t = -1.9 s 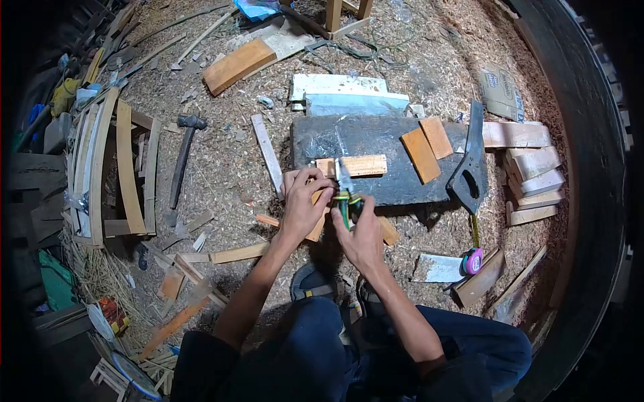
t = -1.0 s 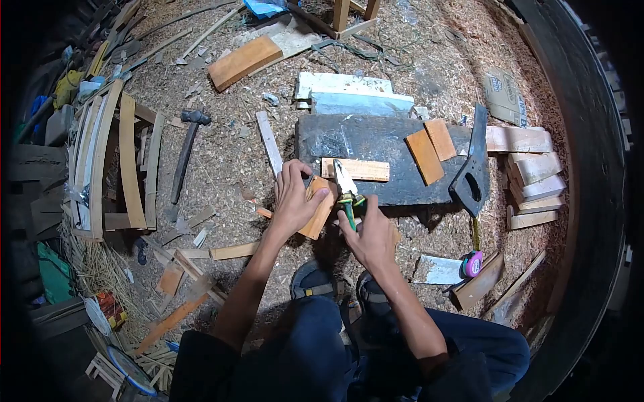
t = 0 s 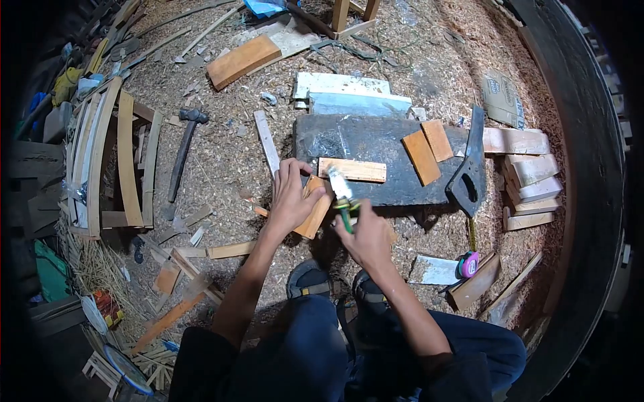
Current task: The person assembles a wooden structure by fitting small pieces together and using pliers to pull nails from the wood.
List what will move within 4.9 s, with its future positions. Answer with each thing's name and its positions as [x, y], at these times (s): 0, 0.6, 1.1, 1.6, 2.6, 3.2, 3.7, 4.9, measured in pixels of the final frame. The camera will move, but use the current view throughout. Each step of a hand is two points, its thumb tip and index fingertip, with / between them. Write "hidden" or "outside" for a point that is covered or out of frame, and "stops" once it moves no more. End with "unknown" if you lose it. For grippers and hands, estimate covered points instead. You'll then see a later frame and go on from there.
green-handled pliers: [342, 197] [355, 187] [356, 187] [376, 164] [363, 171] [384, 171] stops
L-shaped wooden assembly: [315, 207] [323, 191] [329, 191] [315, 197] [331, 192] [339, 196] [335, 193] [352, 195]
pale wooden slat: [353, 170] [353, 170] [353, 170] [353, 170] [313, 172] [358, 192] [352, 179] hidden
left hand: [321, 192]/[307, 169] [329, 200]/[318, 176] [335, 206]/[318, 161] [327, 211]/[302, 175] [341, 212]/[319, 162] [346, 215]/[330, 165] [340, 213]/[327, 160] [331, 178]/[320, 179]
right hand: [343, 213]/[362, 199] [343, 207]/[362, 207] [344, 202]/[361, 204] [372, 185]/[391, 168] [355, 196]/[374, 178] [380, 192]/[396, 174] [368, 190]/[375, 179] [360, 208]/[370, 182]

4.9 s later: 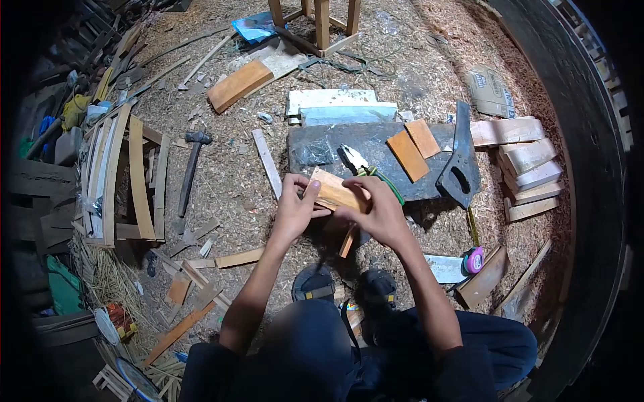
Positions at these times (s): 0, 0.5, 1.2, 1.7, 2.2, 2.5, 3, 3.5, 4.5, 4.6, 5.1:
L-shaped wooden assembly: [339, 194] [364, 211] [365, 206] [338, 189] [337, 187] [345, 177] [333, 182] [333, 183] [330, 181] stops
pale wooden slat: hidden hidden [341, 209] [307, 220] [300, 214] [299, 201] [294, 199] [294, 200] [291, 201] [291, 199] [296, 190]
left hand: [319, 180]/[311, 183] [333, 216]/[325, 217] [326, 199]/[318, 184] [316, 184]/[312, 169] [313, 179]/[312, 159] [315, 183]/[315, 165] [313, 180]/[313, 165] [309, 179]/[313, 166] [307, 177]/[313, 166] [308, 175]/[313, 166] [308, 175]/[312, 161]
right hand: [346, 204]/[354, 180] [370, 233]/[379, 201] [370, 229]/[382, 196] [350, 211]/[352, 178] [348, 209]/[347, 177] [360, 197]/[358, 166] [350, 201]/[345, 170] [349, 202]/[344, 170] [348, 201]/[341, 169] [347, 200]/[341, 169] [348, 194]/[338, 168]

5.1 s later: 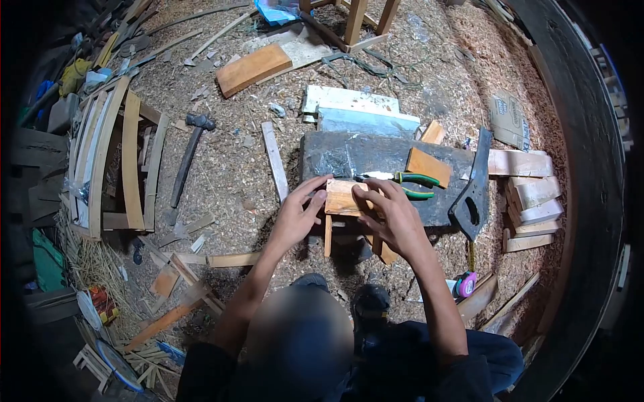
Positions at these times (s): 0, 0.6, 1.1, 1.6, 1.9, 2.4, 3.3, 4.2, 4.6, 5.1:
green-handled pliers: [399, 179] [399, 179] [399, 179] [399, 179] [399, 179] [399, 179] [394, 171] [442, 191] stops
L-shaped wooden assembly: [347, 198] [355, 196] [338, 190] [316, 177] [316, 181] [313, 200] [355, 184] [399, 172] [394, 179] [391, 180]
pale wooden slat: [328, 230] [336, 234] [347, 238] [339, 227] [347, 214] [366, 211] hidden [437, 177] [419, 189] [413, 192]
left hand: [326, 191]/[330, 174] [323, 192]/[324, 180] [322, 193]/[324, 187] [310, 193]/[310, 184] [313, 200]/[312, 188] [316, 216]/[313, 201] [357, 199]/[351, 179] [402, 184]/[394, 172] [398, 192]/[393, 182] [395, 192]/[392, 183]
right hand: [365, 217]/[360, 189] [386, 215]/[391, 188] [356, 169]/[356, 152] [353, 236]/[360, 214] [371, 218]/[364, 210] [356, 226]/[379, 202] [382, 195]/[390, 185] [432, 184]/[441, 178] [413, 214]/[425, 203] [405, 225]/[421, 209]

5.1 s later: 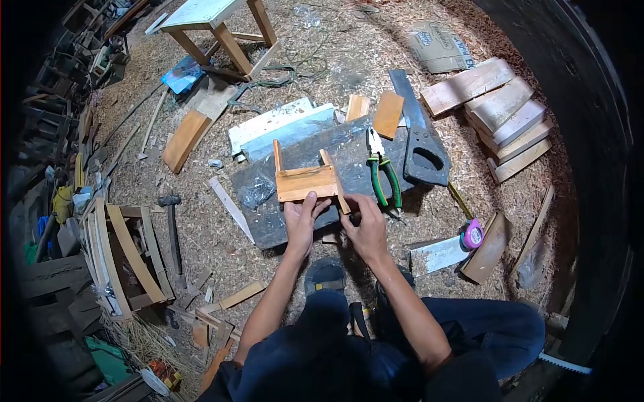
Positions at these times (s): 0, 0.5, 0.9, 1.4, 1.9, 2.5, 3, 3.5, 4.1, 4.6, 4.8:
pale wooden slat: [335, 182] [319, 157] stops
left hand: [311, 192]/[311, 184] [311, 195]/[312, 184] [312, 197]/[314, 188] [313, 197]/[316, 189] [318, 222]/[313, 227] [320, 210]/[305, 172] stops
right hand: [343, 215]/[350, 194] [337, 201]/[346, 197] [336, 200]/[346, 196] [338, 201]/[341, 174] [337, 200]/[332, 180] [338, 200]/[343, 190] [337, 199]/[347, 199] stops

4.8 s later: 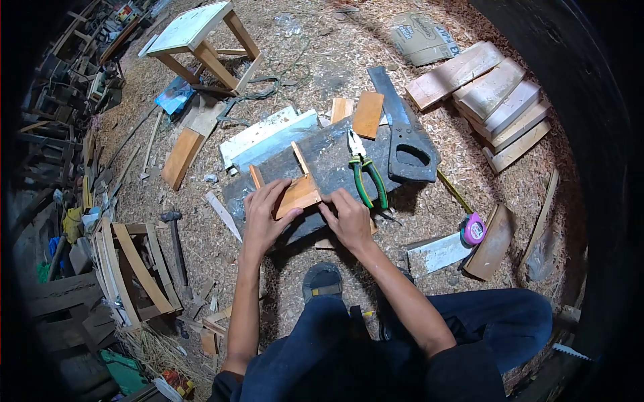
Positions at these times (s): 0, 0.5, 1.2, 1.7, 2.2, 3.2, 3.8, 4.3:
green-handled pliers: [361, 163] [361, 163] [357, 156] [350, 161] [325, 176] [320, 173] [324, 181] [334, 190]
left hand: [301, 214]/[286, 181] [302, 217]/[285, 179] [320, 206]/[298, 171] [307, 216]/[277, 176] [303, 211]/[284, 181] stops
right hand: [321, 206]/[329, 200] [320, 206]/[325, 195] [347, 189]/[355, 168] [350, 185]/[358, 155] [327, 192]/[320, 166] [314, 188]/[302, 163] [329, 196]/[316, 170] [334, 205]/[328, 178]

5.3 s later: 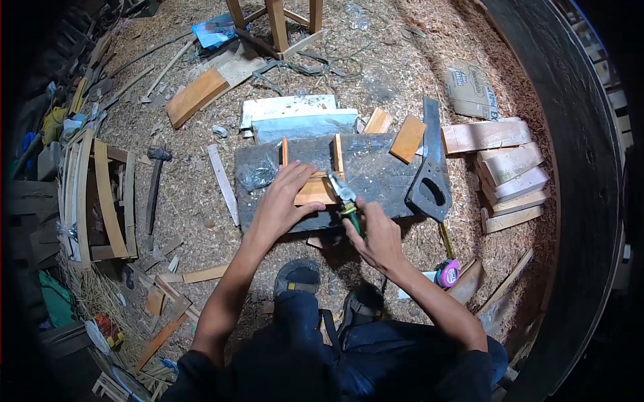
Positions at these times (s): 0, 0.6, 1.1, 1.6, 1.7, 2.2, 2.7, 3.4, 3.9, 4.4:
green-handled pliers: [345, 202] [362, 189] [352, 187] [354, 187] [354, 187] [359, 185] [361, 184] [364, 184] stops
L-shaped wooden assembly: [313, 190] [319, 190] [320, 188] [320, 186] [321, 185] [325, 179] stops
pale wooden slat: [338, 156] [338, 156] [336, 154] [338, 153] [338, 153] [341, 147] stops
right hand: [350, 226]/[358, 202] [349, 212]/[372, 188] [341, 204]/[363, 185] [339, 204]/[361, 187] [340, 204]/[362, 187] [342, 200]/[362, 184] [342, 198]/[364, 185] [342, 199]/[358, 185] [342, 197]/[369, 184] [348, 196]/[372, 183]

